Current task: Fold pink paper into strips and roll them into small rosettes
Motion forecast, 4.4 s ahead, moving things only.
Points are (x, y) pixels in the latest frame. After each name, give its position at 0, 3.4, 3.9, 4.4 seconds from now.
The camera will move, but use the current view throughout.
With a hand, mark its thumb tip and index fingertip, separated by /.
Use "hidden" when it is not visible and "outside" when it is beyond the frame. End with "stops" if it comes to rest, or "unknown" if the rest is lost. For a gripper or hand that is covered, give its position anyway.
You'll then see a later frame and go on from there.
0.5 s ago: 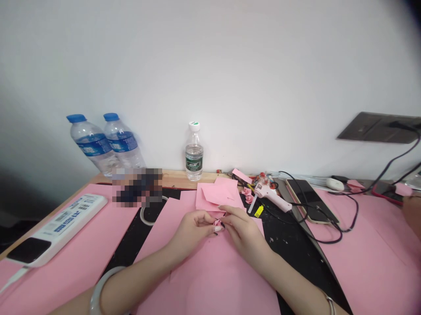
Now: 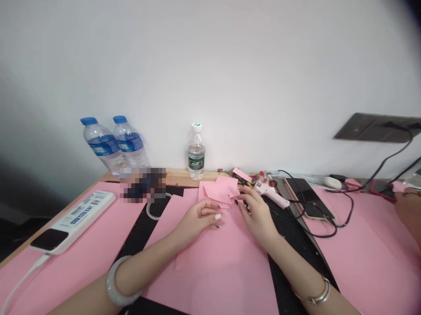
creased pink paper square: (216, 193) (216, 193) (216, 193) (205, 198)

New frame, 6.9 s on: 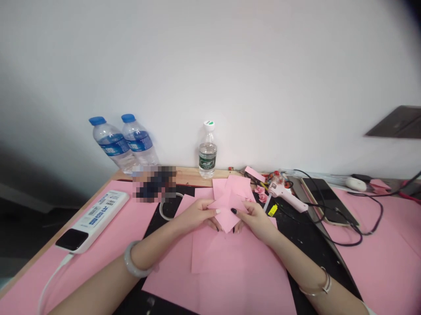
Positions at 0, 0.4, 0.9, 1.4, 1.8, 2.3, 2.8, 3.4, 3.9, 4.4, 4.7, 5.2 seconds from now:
creased pink paper square: (226, 213) (223, 221) (222, 225) (221, 223) (222, 220) (224, 217) (223, 222) (221, 220) (223, 210) (222, 210) (222, 206) (222, 205)
left hand: (225, 211)/(226, 215) (220, 217)/(224, 220) (210, 220)/(217, 217) (214, 213)/(215, 212) (217, 217)/(222, 214) (217, 215)/(221, 212) (213, 216)/(215, 215) (220, 217)/(220, 207) (222, 217)/(224, 215) (222, 215)/(220, 220) (219, 212)/(219, 216) (217, 208)/(213, 201)
right hand: (232, 209)/(232, 216) (227, 219)/(226, 225) (233, 227)/(223, 218) (229, 224)/(220, 212) (226, 216)/(227, 226) (230, 215)/(225, 219) (236, 222)/(227, 216) (224, 224)/(226, 214) (228, 213)/(223, 212) (225, 219)/(224, 218) (228, 222)/(222, 199) (233, 219)/(224, 196)

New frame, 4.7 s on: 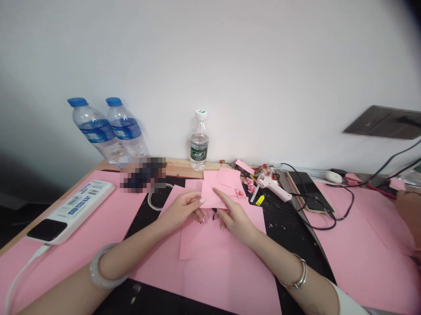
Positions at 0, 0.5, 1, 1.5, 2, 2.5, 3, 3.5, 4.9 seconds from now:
creased pink paper square: (212, 197) (212, 196) (211, 201) (213, 203) (218, 214) (220, 205) (220, 207) (218, 208) (217, 211)
left hand: (209, 200)/(209, 204) (207, 196)/(203, 191) (212, 204)/(212, 215) (215, 211)/(210, 218) (215, 217)/(206, 219) (216, 217)/(212, 198) (215, 218)/(217, 211) (215, 215)/(215, 215) (216, 215)/(209, 218)
right hand: (217, 211)/(212, 188) (222, 208)/(214, 186) (223, 207)/(213, 192) (227, 208)/(212, 195) (216, 203)/(215, 208) (219, 199)/(221, 203) (218, 200)/(220, 202) (218, 201)/(219, 203) (216, 205)/(226, 212)

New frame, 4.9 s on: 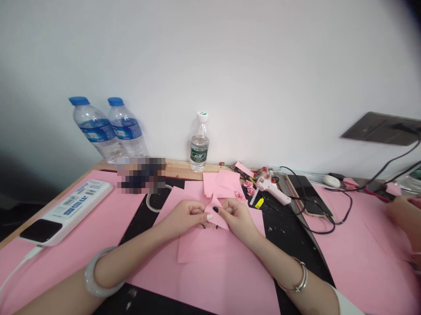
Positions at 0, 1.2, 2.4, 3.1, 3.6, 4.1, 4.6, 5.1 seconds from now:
creased pink paper square: (216, 214) (209, 201) (215, 240) (213, 209) (211, 212) (211, 214) (214, 214) (210, 213)
left hand: (215, 217)/(208, 220) (206, 203)/(195, 208) (213, 239)/(197, 239) (209, 203)/(217, 208) (211, 211)/(211, 215) (210, 208)/(210, 209) (199, 206)/(209, 208) (212, 209)/(210, 204)
right hand: (216, 207)/(226, 214) (219, 202)/(225, 217) (214, 212)/(222, 219) (228, 192)/(228, 202) (215, 209)/(213, 212) (218, 208)/(212, 208) (228, 205)/(219, 208) (215, 210)/(213, 205)

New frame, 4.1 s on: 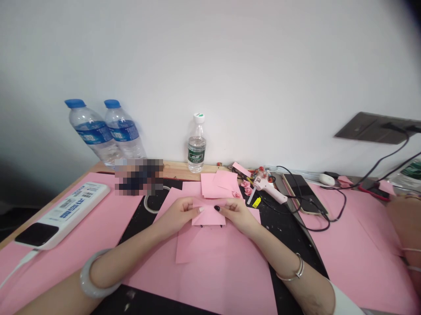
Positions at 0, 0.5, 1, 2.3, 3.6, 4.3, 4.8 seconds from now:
left hand: (207, 208)/(208, 209) (196, 206)/(206, 208) (209, 209)/(207, 204) (209, 211)/(208, 207) (208, 211)/(207, 206) (206, 211)/(208, 207) (203, 213)/(205, 217)
right hand: (216, 208)/(209, 209) (225, 205)/(216, 209) (212, 210)/(210, 205) stops

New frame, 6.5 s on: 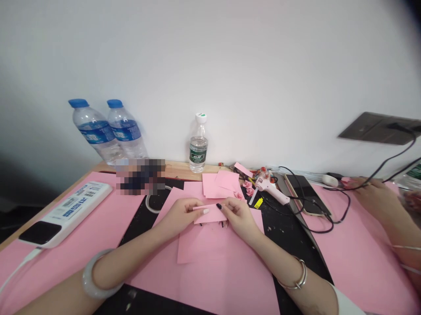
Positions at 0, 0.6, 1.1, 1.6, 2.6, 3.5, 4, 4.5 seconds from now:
creased pink paper square: (210, 214) (211, 213) (210, 201) (212, 204) (214, 218) (211, 215) stops
left hand: (209, 209)/(207, 215) (208, 204)/(192, 216) (200, 196)/(192, 211) (203, 199)/(195, 214) unknown
right hand: (218, 205)/(221, 214) (219, 203)/(226, 214) (227, 197)/(223, 209) (220, 203)/(221, 211) (210, 220)/(210, 222) (214, 209)/(214, 209) (216, 206)/(220, 212) (223, 206)/(220, 209)

